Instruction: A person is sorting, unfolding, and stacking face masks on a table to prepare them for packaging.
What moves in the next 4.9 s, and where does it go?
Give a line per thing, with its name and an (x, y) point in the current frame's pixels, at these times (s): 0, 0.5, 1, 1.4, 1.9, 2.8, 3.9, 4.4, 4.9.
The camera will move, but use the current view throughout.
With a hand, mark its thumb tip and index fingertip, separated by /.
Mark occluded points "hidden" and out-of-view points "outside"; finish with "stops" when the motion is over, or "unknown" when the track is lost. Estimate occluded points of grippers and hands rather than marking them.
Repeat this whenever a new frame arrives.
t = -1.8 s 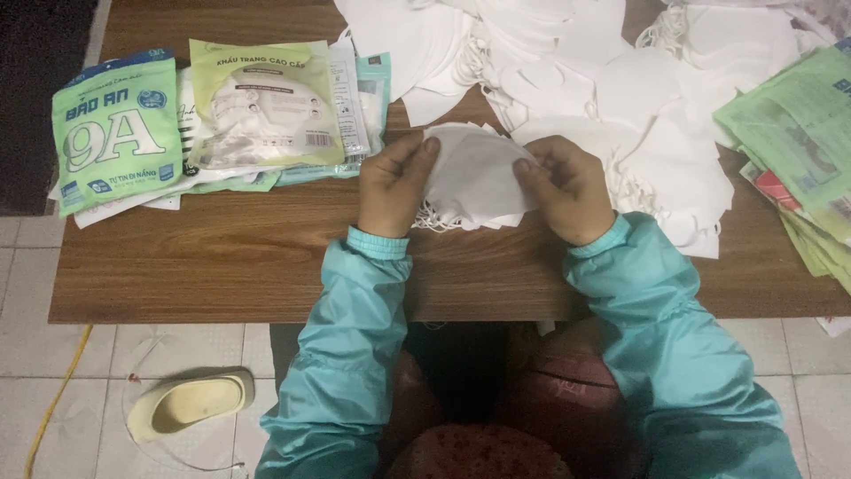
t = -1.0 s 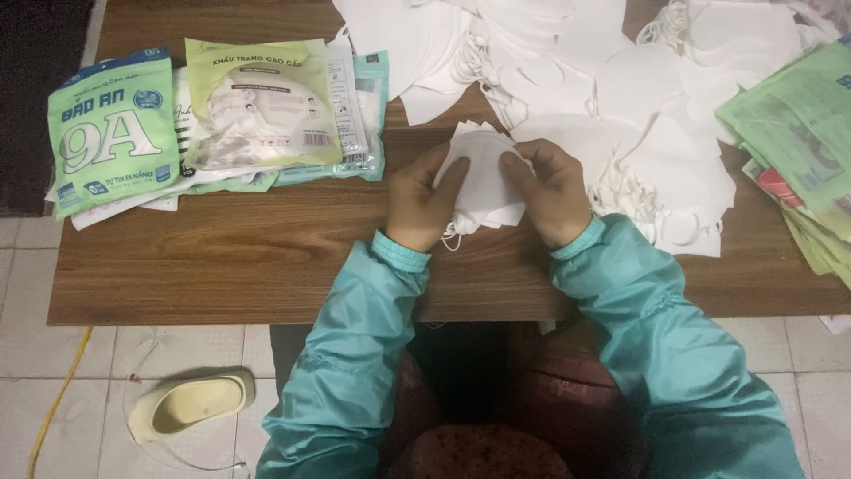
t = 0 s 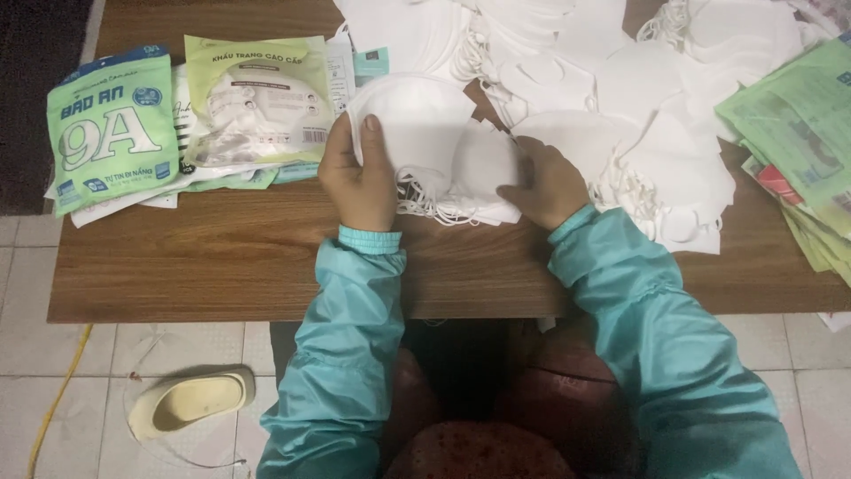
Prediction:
stack of white face masks: (410, 133) (407, 129) (414, 133) (418, 134) (425, 137) (435, 144) (486, 203) (484, 210) (442, 159)
white mask with ear loops: (487, 162) (488, 161) (532, 131) (529, 131) (528, 130) (519, 136) hidden hidden hidden
left hand: (366, 120)/(365, 101) (365, 119)/(364, 103) (370, 121)/(369, 104) (375, 124)/(373, 105) (380, 126)/(378, 109) (392, 131)/(391, 110) (478, 179)/(479, 163) (478, 177)/(493, 173) (425, 143)/(409, 101)
right hand: (505, 189)/(523, 141) (517, 180)/(523, 148) (561, 148)/(576, 120) (548, 168)/(578, 124) (550, 166)/(577, 127) (561, 164)/(537, 125) (514, 186)/(510, 175) (507, 178)/(504, 169) (578, 134)/(581, 118)

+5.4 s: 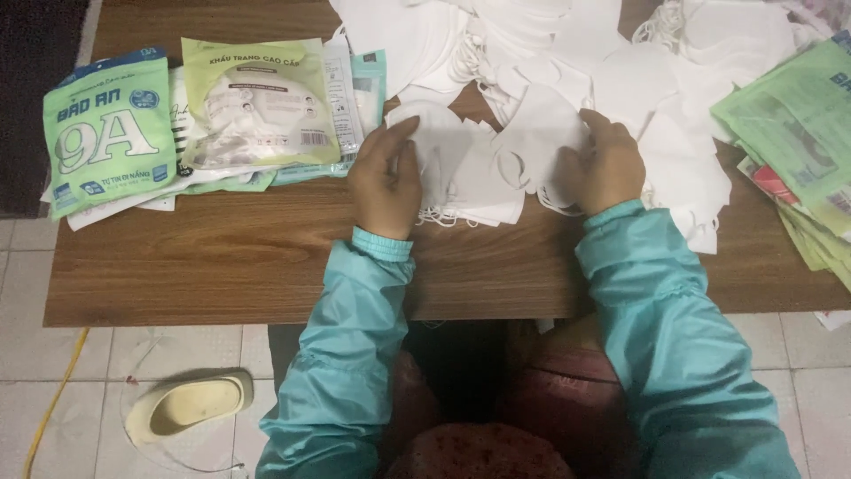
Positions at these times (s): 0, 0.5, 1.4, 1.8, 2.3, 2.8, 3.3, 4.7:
stack of white face masks: (433, 157) (451, 160) (460, 165) (422, 148) (424, 147) (415, 140) (481, 207) (408, 138)
white mask with ear loops: (543, 136) (504, 166) hidden hidden hidden hidden hidden hidden
left hand: (405, 145)/(415, 118) (467, 163)/(454, 132) (421, 143)/(431, 134) (375, 126)/(383, 118) (376, 127)/(383, 118) (365, 122)/(372, 112) (455, 159)/(456, 156) (371, 124)/(365, 112)
right hand: (569, 154)/(586, 115) (547, 166)/(528, 148) (521, 165)/(520, 149) (514, 206)/(501, 169) (511, 201)/(506, 177) (523, 166)/(525, 153) (507, 184)/(510, 175) (500, 211)/(489, 186)

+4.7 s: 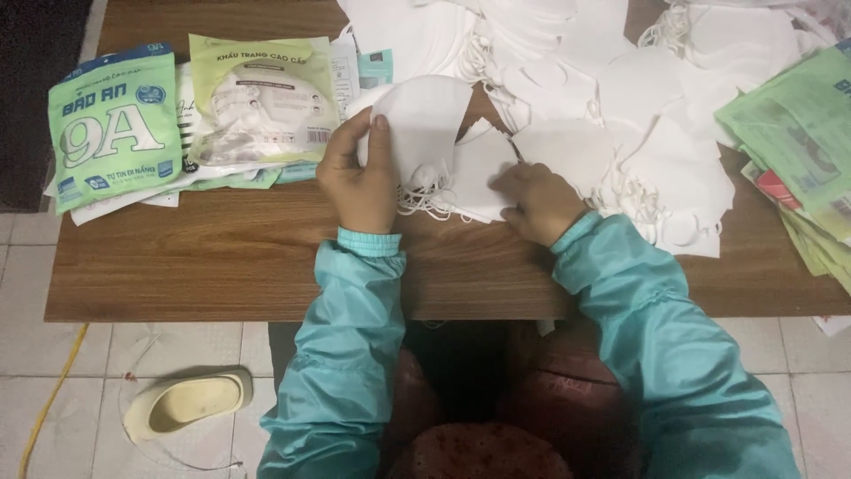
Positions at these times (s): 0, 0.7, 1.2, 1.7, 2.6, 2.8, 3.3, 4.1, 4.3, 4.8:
stack of white face masks: (415, 136) (418, 135) (421, 135) (428, 139) (486, 206) (483, 200) (458, 188) (477, 215) (480, 217) (421, 150)
white folded mask: (481, 173) (481, 173) (486, 174) (514, 174) hidden hidden hidden hidden hidden hidden
left hand: (378, 121)/(373, 108) (380, 121)/(375, 108) (380, 122)/(377, 108) (397, 125)/(401, 113) (461, 167)/(463, 159) (447, 157)/(449, 151) (426, 148)/(428, 143) (463, 169)/(467, 166) (479, 182)/(476, 171) (379, 132)/(373, 113)
right hand: (504, 211)/(493, 185) (511, 197)/(510, 188) (501, 195)/(519, 156) (545, 159)/(538, 151) (519, 188)/(513, 155) (534, 177)/(512, 158) (524, 194)/(517, 185) (508, 201)/(513, 199) (507, 197)/(511, 197) (562, 163)/(563, 149)

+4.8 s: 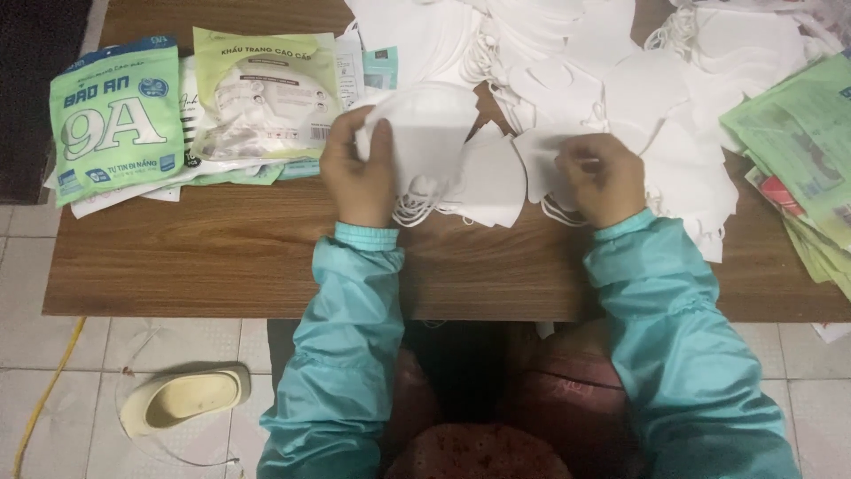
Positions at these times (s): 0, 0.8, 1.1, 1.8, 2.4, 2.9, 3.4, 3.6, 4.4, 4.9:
stack of white face masks: (423, 144) (418, 138) (416, 132) (420, 130) (424, 132) (429, 135) (439, 147) (445, 160) (467, 167) (393, 111)
white folded mask: (485, 180) (482, 179) (478, 174) (505, 156) (500, 155) (512, 136) (508, 189) (519, 232) hidden hidden
left hand: (381, 125)/(375, 106) (375, 127)/(382, 109) (371, 123)/(378, 105) (377, 120)/(387, 103) (387, 122)/(396, 105) (390, 125)/(397, 111) (404, 128)/(415, 111) (416, 133)/(427, 118) (431, 129)/(428, 132) (324, 93)/(332, 95)
right hand: (564, 159)/(566, 145) (505, 215)/(501, 197) (502, 208)/(499, 181) (530, 175)/(560, 135) (524, 148)/(524, 154) (525, 138)/(555, 132) (504, 182)/(510, 166) (503, 222)/(504, 206) (602, 129)/(595, 123) (500, 161)/(505, 144)

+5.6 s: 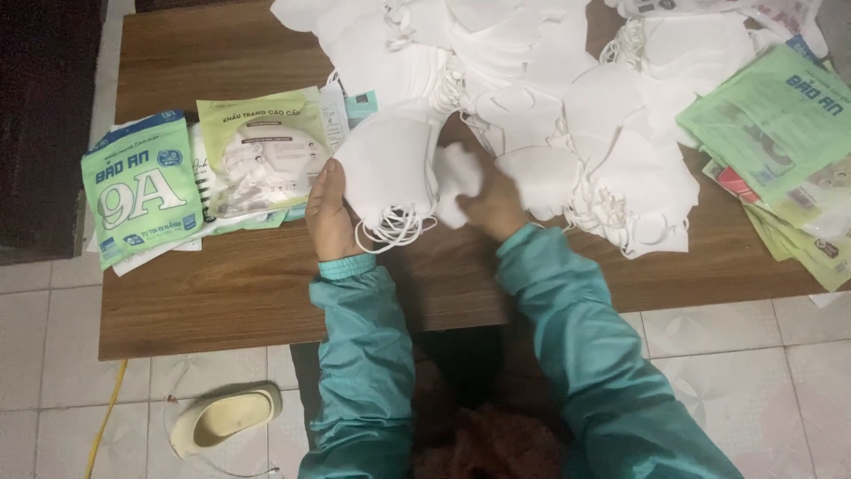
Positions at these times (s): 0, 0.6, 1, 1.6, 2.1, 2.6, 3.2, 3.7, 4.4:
stack of white face masks: (388, 173) (454, 200) (456, 201) (454, 208) (444, 205) (454, 199) (456, 196) (446, 192) (446, 196)
white folded mask: (457, 180) (520, 164) (534, 165) (523, 168) (501, 157) hidden hidden hidden hidden
left hand: (331, 159)/(337, 158) (421, 171)/(419, 171) (423, 171)/(422, 169) (427, 172)/(426, 169) (383, 159)/(386, 152) (411, 167)/(421, 162) (421, 169)/(431, 158) (414, 176)/(428, 164) (416, 179)/(429, 166)
right hand: (455, 199)/(475, 145) (541, 150)/(557, 139) (566, 145)/(566, 135) (566, 150)/(588, 107) (503, 177)/(504, 158) (485, 176)/(483, 177) (492, 160)/(486, 164) (536, 164)/(557, 135) (530, 168)/(544, 135)

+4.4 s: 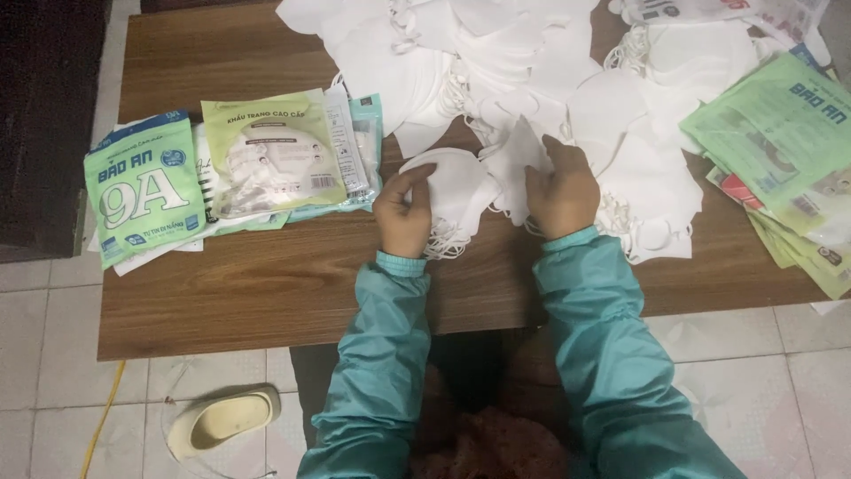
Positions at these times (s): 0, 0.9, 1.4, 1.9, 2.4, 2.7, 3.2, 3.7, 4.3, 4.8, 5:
stack of white face masks: (449, 197) (435, 199) (465, 196) (461, 199) (456, 219) (439, 211) (439, 211) (439, 211) (439, 211) (439, 211) (431, 217)
white mask with ear cutouts: hidden hidden hidden (478, 185) (463, 192) (387, 163) (375, 164) (373, 168) (422, 178) (364, 165) (374, 164)
white mask with ear cutouts: hidden hidden hidden hidden hidden hidden (455, 190) (490, 152) (438, 178) hidden hidden
left hand: (420, 180)/(433, 167) (484, 198)/(485, 182) (443, 178)/(450, 178) (434, 172)/(437, 166) (445, 181)/(423, 143) (348, 171)/(338, 152) (335, 170)/(327, 154) (350, 163)/(345, 148) (384, 162)/(388, 159) (327, 169)/(284, 149) (334, 169)/(327, 154)
right hand: (533, 169)/(548, 137) (532, 157)/(525, 147) (495, 172)/(500, 160) (518, 166)/(518, 156) (495, 171)/(496, 160) (491, 191)/(496, 177) (468, 203)/(482, 167) (527, 151)/(528, 141) (476, 177)/(475, 165) (445, 215)/(472, 159) (442, 216)/(457, 177)

